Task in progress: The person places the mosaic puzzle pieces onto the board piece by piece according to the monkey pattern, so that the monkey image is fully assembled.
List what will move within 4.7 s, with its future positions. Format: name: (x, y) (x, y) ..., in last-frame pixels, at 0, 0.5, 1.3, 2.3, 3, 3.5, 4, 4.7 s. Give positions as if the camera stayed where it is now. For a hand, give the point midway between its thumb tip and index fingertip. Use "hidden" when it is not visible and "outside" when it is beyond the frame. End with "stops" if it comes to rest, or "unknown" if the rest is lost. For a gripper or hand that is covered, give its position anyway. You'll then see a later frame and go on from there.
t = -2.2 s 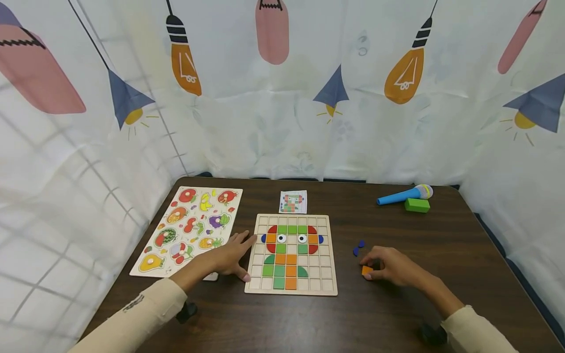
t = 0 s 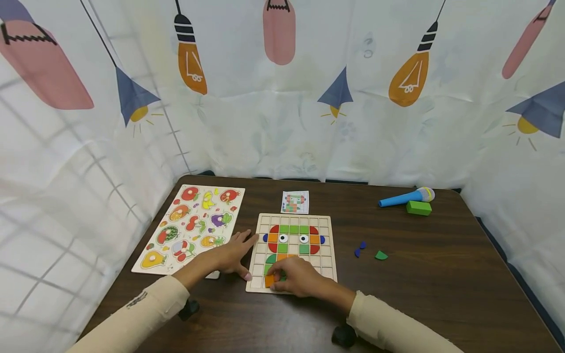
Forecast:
green quarter-circle tile: (380, 256) (380, 256) (380, 256) hidden (379, 254) (378, 255) (369, 254) (322, 257)
right hand: (259, 287) (261, 287) (271, 277) (361, 255) (373, 256) (373, 258) (360, 258) (311, 263)

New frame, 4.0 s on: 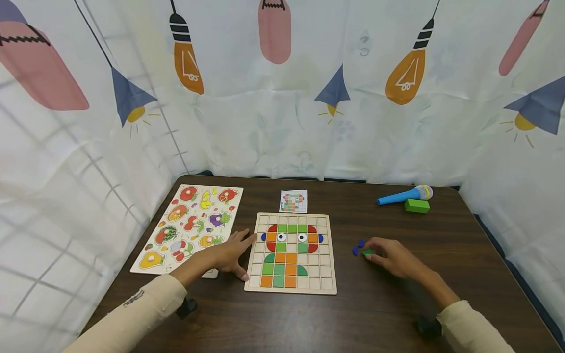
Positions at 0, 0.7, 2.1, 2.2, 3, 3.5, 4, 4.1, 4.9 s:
green quarter-circle tile: (367, 252) (320, 256) (256, 281) stops
right hand: (358, 257) (309, 262) (248, 287) (248, 287) (247, 286) (248, 283) (301, 248) (316, 243) (354, 243)

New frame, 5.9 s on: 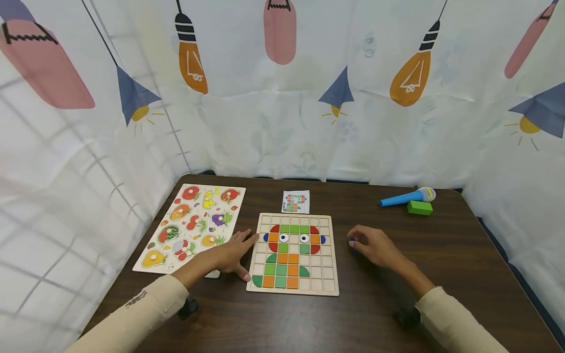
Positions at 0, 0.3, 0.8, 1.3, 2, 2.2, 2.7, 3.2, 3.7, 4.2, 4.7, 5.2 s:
blue semicircle tile: (351, 239) (317, 244) (267, 263) (258, 269) stops
right hand: (341, 244) (305, 251) (256, 267) (246, 270) (248, 273) (249, 274) (248, 272) (276, 257) (338, 251) (347, 252) stops

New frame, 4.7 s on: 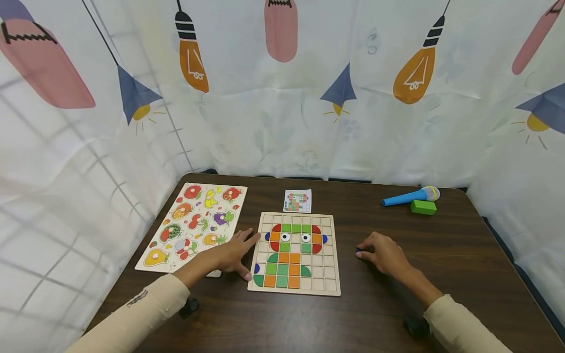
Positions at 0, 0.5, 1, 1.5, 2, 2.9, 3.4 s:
blue semicircle tile: (358, 251) (356, 252) (333, 246) (284, 252) (263, 257) stops
right hand: (350, 254) (347, 256) (323, 251) (275, 260) (252, 261) (253, 255) (253, 260)

